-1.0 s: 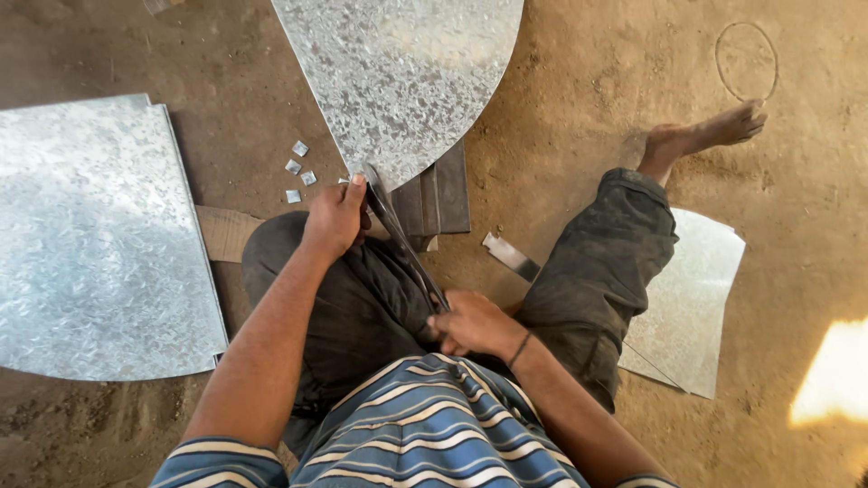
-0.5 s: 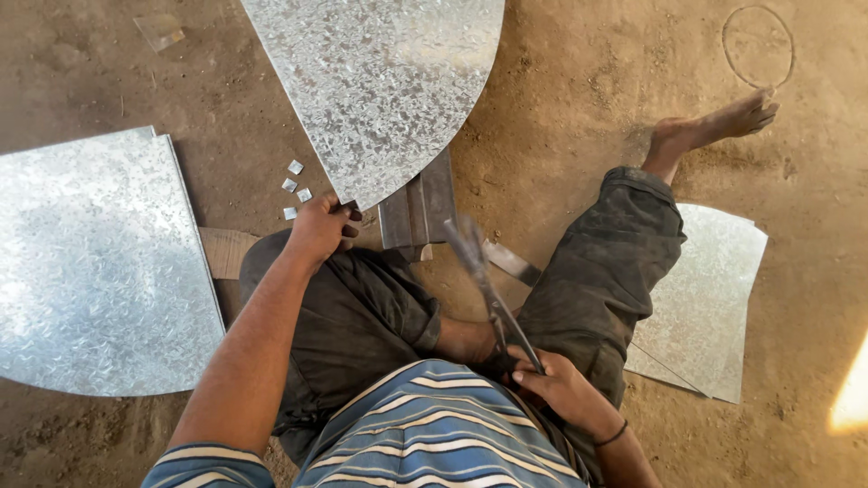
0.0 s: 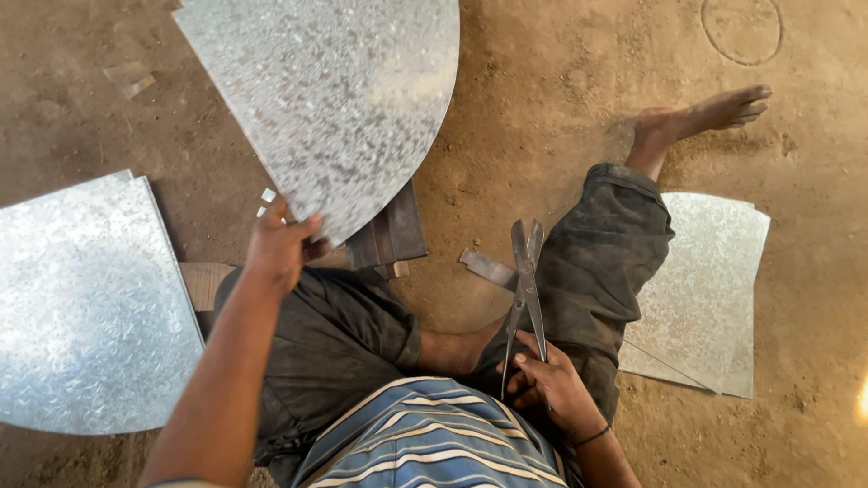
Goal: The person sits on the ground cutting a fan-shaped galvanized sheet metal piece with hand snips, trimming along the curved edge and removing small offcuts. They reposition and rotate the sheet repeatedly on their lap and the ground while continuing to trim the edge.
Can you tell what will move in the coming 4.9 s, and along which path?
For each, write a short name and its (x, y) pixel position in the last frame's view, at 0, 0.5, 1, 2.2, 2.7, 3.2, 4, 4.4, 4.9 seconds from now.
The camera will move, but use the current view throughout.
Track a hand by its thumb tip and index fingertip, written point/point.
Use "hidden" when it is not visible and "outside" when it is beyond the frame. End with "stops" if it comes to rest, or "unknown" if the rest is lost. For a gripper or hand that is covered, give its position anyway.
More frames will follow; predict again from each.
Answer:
fan-shaped galvanized metal sheet: (336, 92) (335, 120) (382, 130) (412, 175) (413, 170) (413, 165) hidden hidden (386, 140)
long steel hand snips: (526, 291) (529, 292) (500, 279) (483, 275) (485, 274) (489, 271) (486, 268) (483, 262) (531, 310)
left hand: (322, 211)/(310, 186) (401, 184)/(361, 142) (430, 162)/(392, 118) (430, 175)/(397, 137) unknown
right hand: (519, 357)/(513, 334) (522, 352)/(520, 331) (495, 362)/(501, 319) (484, 339)/(480, 332) (477, 343)/(482, 347) (491, 344)/(496, 334) (476, 339)/(478, 340) (478, 328)/(483, 336) (535, 403)/(514, 380)

